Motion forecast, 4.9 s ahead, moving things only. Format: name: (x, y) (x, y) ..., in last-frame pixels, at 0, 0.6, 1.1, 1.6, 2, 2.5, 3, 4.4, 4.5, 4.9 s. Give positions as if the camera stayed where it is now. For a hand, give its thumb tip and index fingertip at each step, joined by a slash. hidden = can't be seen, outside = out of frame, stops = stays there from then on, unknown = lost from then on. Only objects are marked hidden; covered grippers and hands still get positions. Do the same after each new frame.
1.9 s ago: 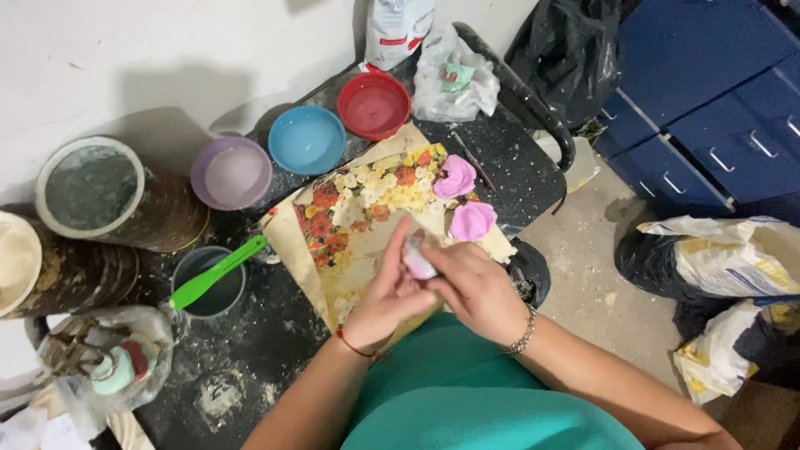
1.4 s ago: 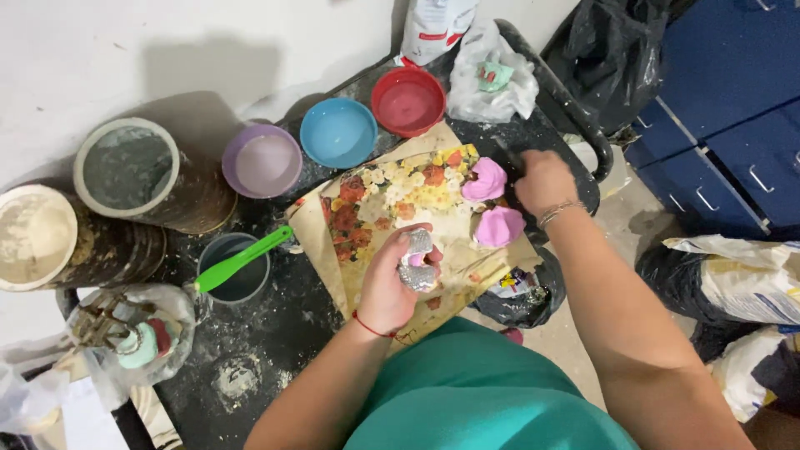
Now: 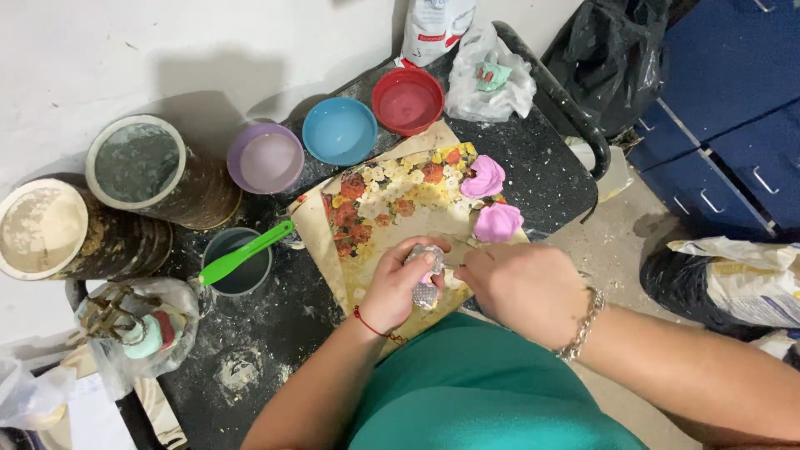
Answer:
U-shaped metal dental tray with pink impression: (425, 275) (422, 273) (421, 215) (431, 225) (441, 236) (436, 250) (438, 258) (432, 238) stops
U-shaped yellow plaster dental cast: hidden hidden hidden hidden hidden hidden hidden (505, 256) (550, 258) (731, 302)
thin metal knife tool: (450, 267) (451, 265) (538, 169) (527, 189) (551, 192) stops
left hand: (434, 252)/(445, 241) (431, 257)/(448, 240) (404, 217)/(410, 183) (422, 230)/(415, 203) (459, 248)/(438, 214) (459, 276)/(433, 225) (458, 278)/(436, 232) (513, 290)/(483, 212) (559, 297)/(524, 218) (721, 323)/(737, 295)
right hand: (467, 265)/(482, 271) (465, 268)/(459, 270) (547, 184)/(555, 174) (537, 188)/(539, 165) (461, 258)/(455, 229) (467, 272)/(451, 244) (467, 278)/(449, 249) (541, 259)/(514, 245) (583, 270)/(559, 251) (755, 328)/(729, 299)

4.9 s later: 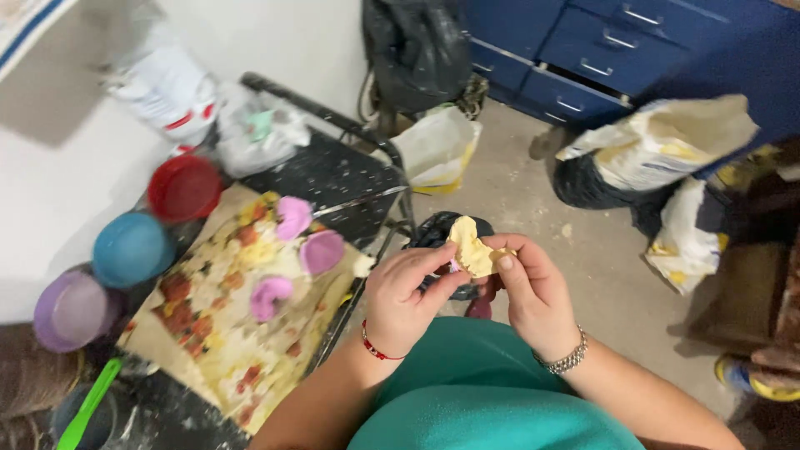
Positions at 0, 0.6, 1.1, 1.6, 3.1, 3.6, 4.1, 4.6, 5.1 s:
wide metal dental tray with pink impression: hidden hidden hidden hidden outside outside outside (526, 136) (472, 429)
U-shaped yellow plaster dental cast: (471, 247) (575, 233) (523, 246) (439, 272) hidden hidden hidden hidden (230, 354)
round yellow plaster dental cast: hidden hidden hidden hidden outside outside outside (521, 140) outside
left hand: (468, 271)/(456, 246) (470, 264)/(475, 256) (512, 246)/(510, 224) (426, 276)/(430, 254) unknown
right hand: (503, 258)/(482, 240) (596, 243)/(581, 238) (540, 248)/(536, 230) (464, 253)/(459, 240) (503, 173)/(495, 158) outside outside (531, 167)/(497, 143) (475, 409)/(461, 424)

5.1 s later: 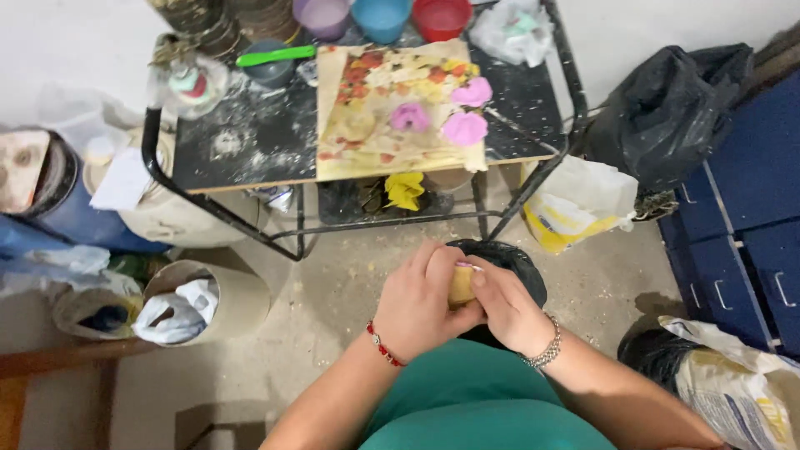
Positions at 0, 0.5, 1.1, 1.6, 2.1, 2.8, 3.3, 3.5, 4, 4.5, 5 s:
wide metal dental tray with pink impression: (468, 269) (411, 201) (444, 107) (397, 84) (389, 83) (384, 100) (388, 116) (384, 106) (392, 89) (391, 99) (435, 80)
round yellow plaster dental cast: (461, 285) (402, 213) (432, 96) hidden hidden hidden hidden hidden hidden hidden (374, 86)
thin metal knife tool: (521, 131) (521, 131) (521, 131) (511, 130) (409, 83) (393, 87) (401, 109) (400, 121) (418, 123) (471, 123) (516, 123)
left hand: (474, 302)/(461, 262) (429, 226)/(411, 193) (441, 105)/(438, 90) (392, 67)/(408, 80) (394, 75)/(409, 73) (401, 93)/(412, 87) (389, 114)/(412, 105) (388, 107)/(415, 99) (391, 80)/(407, 77) (380, 79)/(398, 86) (359, 50)/(398, 90)
right hand: (477, 270)/(449, 278) (427, 195)/(406, 219) (464, 109)/(447, 116) (513, 143)/(519, 134) (423, 101)/(425, 97) (399, 103)/(405, 97) (404, 119)/(408, 122) (403, 128)/(400, 133) (425, 133)/(424, 154) (470, 107)/(469, 87) (462, 79)/(456, 77)

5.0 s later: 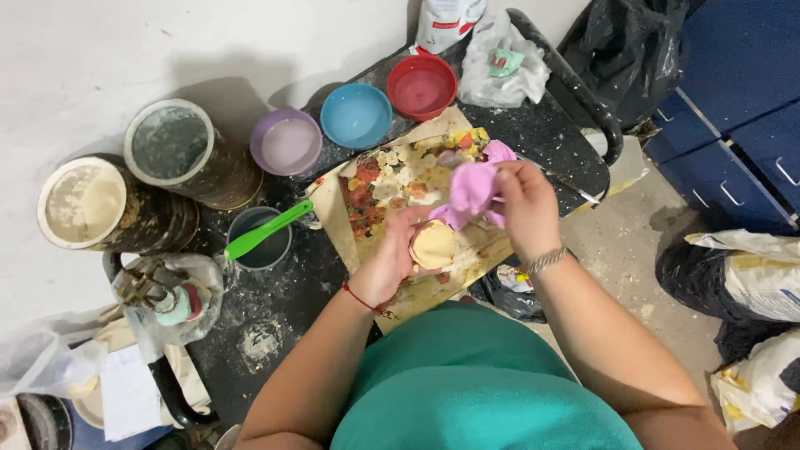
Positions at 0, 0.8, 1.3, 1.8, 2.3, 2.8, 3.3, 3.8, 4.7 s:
U-shaped yellow plaster dental cast: (397, 256) (397, 256) (397, 256) (397, 256) (397, 256) (397, 256) (397, 256) (397, 256) (403, 239)
round yellow plaster dental cast: (432, 245) (477, 286) (541, 356) (665, 385) (701, 411) (660, 403) (610, 366) (497, 360) (338, 296)
left hand: (391, 209)/(429, 207) (477, 289)/(483, 262) (542, 363)/(549, 336) (673, 394)/(671, 363) (706, 410)/(712, 381) (668, 401)/(671, 338) (619, 357)/(622, 343) (502, 362)/(487, 342) (337, 290)/(336, 282)
right hand: (503, 174)/(494, 173) (503, 292)/(507, 319) (566, 356)/(544, 378) (697, 398)/(666, 398) (753, 413)/(727, 414) (687, 361)/(689, 380) (589, 350)/(574, 353) (585, 312)/(583, 317) (417, 286)/(410, 245)

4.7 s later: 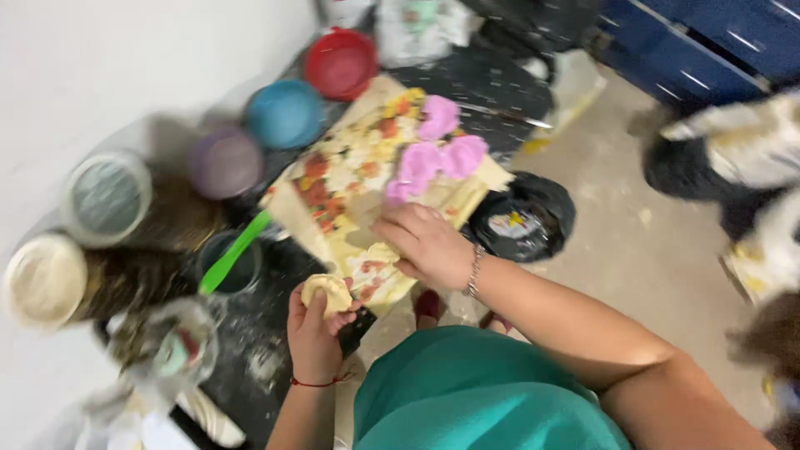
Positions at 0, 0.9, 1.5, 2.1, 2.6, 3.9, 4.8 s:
U-shaped yellow plaster dental cast: (369, 221) outside outside outside outside hidden hidden
round yellow plaster dental cast: (326, 295) outside outside outside outside hidden hidden
left hand: (322, 290)/(321, 283) outside outside outside outside outside/(697, 429) (541, 393)/(517, 382)
right hand: (398, 262)/(376, 225) outside outside outside outside outside (589, 196)/(573, 191)

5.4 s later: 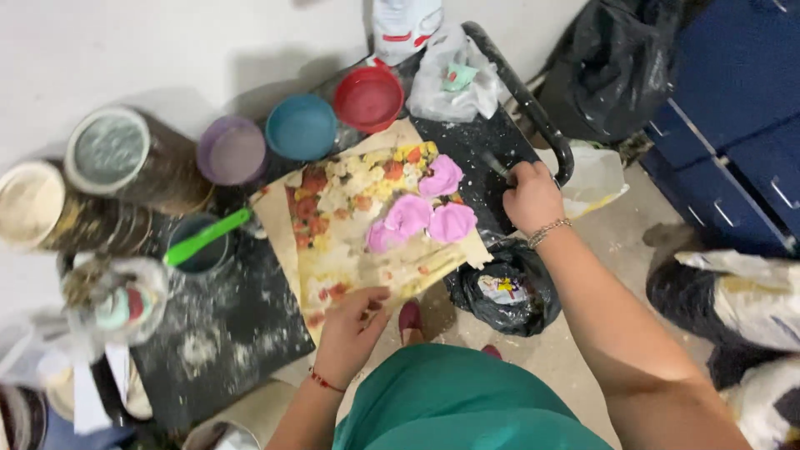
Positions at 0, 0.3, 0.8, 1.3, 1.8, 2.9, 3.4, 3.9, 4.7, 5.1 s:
dental tray with pink impression: (440, 176) (440, 178) (386, 208) (359, 249) (383, 303) (303, 268) (301, 277) (300, 282) (318, 292) (327, 290)
thin metal knife tool: (504, 172) (473, 163) (408, 192) (376, 237) hidden (337, 277) (319, 299) (324, 294) (322, 303) hidden
left hand: (387, 310)/(389, 294) (395, 225)/(397, 216) (393, 217)/(387, 183) (352, 233)/(357, 227) (396, 290)/(401, 284) (324, 257)/(313, 242) (317, 275)/(321, 243) (318, 269)/(322, 243) (318, 272)/(339, 254) (333, 255)/(351, 260)
right hand: (516, 192)/(514, 182) (461, 176)/(468, 169) (397, 205)/(401, 192) (397, 240)/(400, 231) (411, 296)/(429, 303) (368, 283)/(378, 276) (362, 300)/(369, 300) (365, 293)/(377, 298) (340, 302)/(362, 310) (331, 290)/(359, 284)

